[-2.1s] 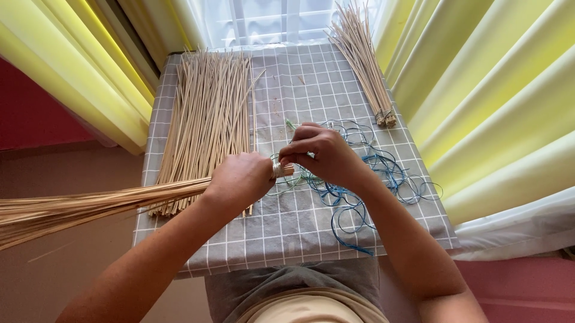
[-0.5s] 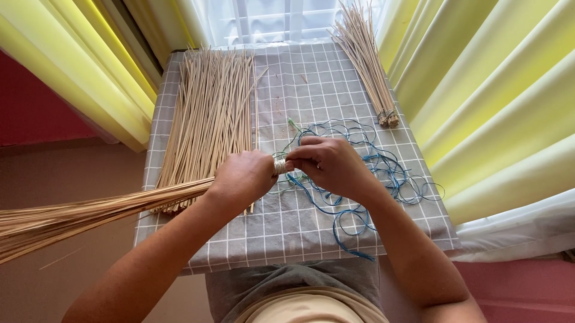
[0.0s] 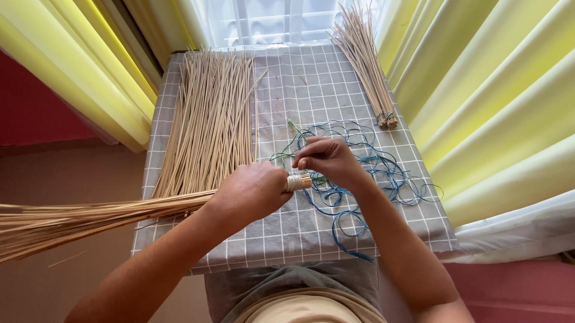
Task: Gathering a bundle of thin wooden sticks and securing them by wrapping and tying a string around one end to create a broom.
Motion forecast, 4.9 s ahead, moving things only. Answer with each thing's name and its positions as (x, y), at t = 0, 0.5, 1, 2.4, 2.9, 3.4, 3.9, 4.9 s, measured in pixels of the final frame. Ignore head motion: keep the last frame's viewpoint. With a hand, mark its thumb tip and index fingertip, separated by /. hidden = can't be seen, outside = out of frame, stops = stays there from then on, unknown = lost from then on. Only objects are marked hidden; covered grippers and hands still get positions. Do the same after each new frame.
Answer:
bundle of thin wooden sticks: (139, 210) (131, 208) (135, 210) (149, 218) (134, 210) (144, 218) (156, 226) (163, 224)
white string: (294, 182) (276, 151) (291, 171) (305, 194) (282, 165) (302, 196) (312, 204) (305, 198)
left hand: (287, 197)/(277, 194) (272, 165)/(262, 171) (277, 184)/(273, 189) (293, 205)/(285, 208) (274, 178)/(265, 181) (291, 205)/(282, 206) (304, 214)/(294, 215) (302, 218)/(281, 220)
right hand: (294, 163)/(292, 162) (298, 186)/(294, 181) (304, 152)/(300, 152) (309, 159)/(304, 155) (305, 199)/(299, 195) (320, 177)/(311, 178) (318, 183)/(309, 185) (316, 215)/(309, 221)

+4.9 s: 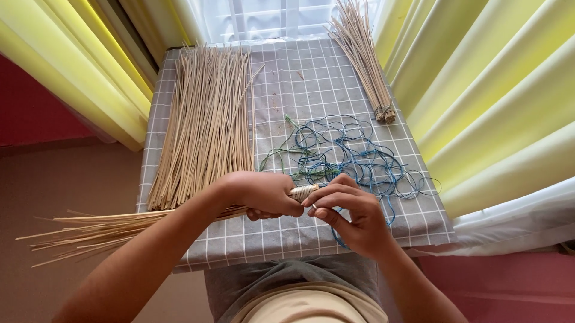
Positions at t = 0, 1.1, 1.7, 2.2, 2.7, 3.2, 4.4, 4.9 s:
bundle of thin wooden sticks: (162, 221) (148, 224) (148, 226) (154, 231) (154, 235) (169, 243) (188, 248) (189, 250)
white string: (304, 193) (302, 201) (302, 205) (303, 203) (303, 195) stops
left hand: (301, 214)/(280, 216) (304, 221)/(285, 222) (305, 223)/(286, 225) (309, 227)/(290, 223) (310, 177)/(294, 211) (299, 205)/(300, 187) (298, 195)/(295, 191) (301, 193)/(296, 198)
right hand: (315, 210)/(308, 216) (313, 210)/(308, 200) (311, 206)/(307, 205) (310, 196)/(306, 194) (305, 184)/(303, 182) (311, 184)/(308, 182) (308, 187)/(309, 188) (309, 189)/(309, 189)

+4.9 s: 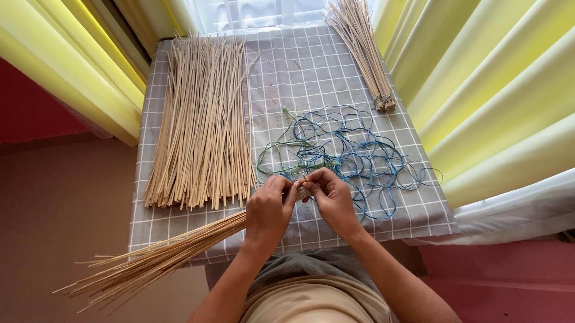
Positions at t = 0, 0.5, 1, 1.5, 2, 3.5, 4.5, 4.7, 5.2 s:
right hand: (305, 182)/(305, 183) (305, 183)/(305, 184) (305, 179)/(306, 181) (305, 184)/(302, 182) (297, 178)/(295, 175) (306, 187)/(301, 178) (314, 202)/(306, 195) (311, 200)/(307, 193) (300, 192)/(297, 190)

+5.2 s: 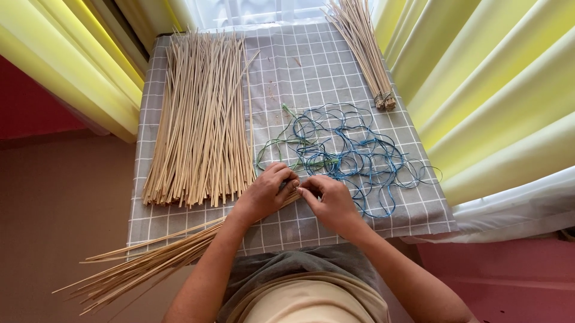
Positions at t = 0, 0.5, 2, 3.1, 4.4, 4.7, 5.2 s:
bundle of thin wooden sticks: (187, 249) (186, 249) (186, 251) (186, 253) (204, 245) (204, 248) (189, 243)
left hand: (297, 183)/(294, 184) (296, 186)/(292, 185) (297, 184)/(294, 185) (298, 186)/(295, 187) (295, 182)/(295, 178) (294, 181)/(293, 177) (286, 205)/(273, 193)
right hand: (301, 189)/(298, 187) (305, 177)/(301, 173) (304, 189)/(304, 189) (302, 191)/(306, 191) (300, 196)/(307, 194) (303, 197)/(309, 194) (329, 192)/(328, 193)

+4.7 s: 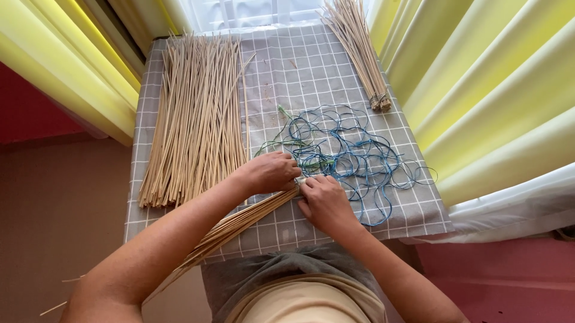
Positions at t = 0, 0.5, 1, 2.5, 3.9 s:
bundle of thin wooden sticks: (199, 250) (184, 245) (196, 258) (353, 42) (349, 48)
white string: (299, 181) (302, 183) (316, 203) hidden hidden
left hand: (290, 183)/(289, 179) (282, 207)/(268, 195) (288, 222)/(281, 219) (329, 258)/(330, 251) (329, 251)/(330, 246)
right hand: (299, 199)/(305, 196) (324, 193)/(324, 195) (337, 200)/(329, 219) (348, 64)/(355, 59) (343, 74)/(371, 46)

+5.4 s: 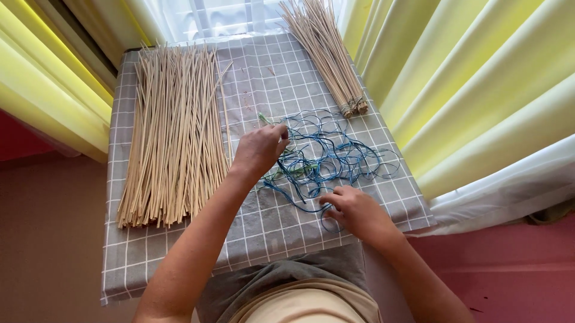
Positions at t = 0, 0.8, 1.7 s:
left hand: (285, 143)/(285, 138) (293, 169)/(294, 162) (339, 139)/(323, 103)
right hand: (324, 213)/(320, 203) (377, 150)/(388, 139) (369, 78)/(376, 74)

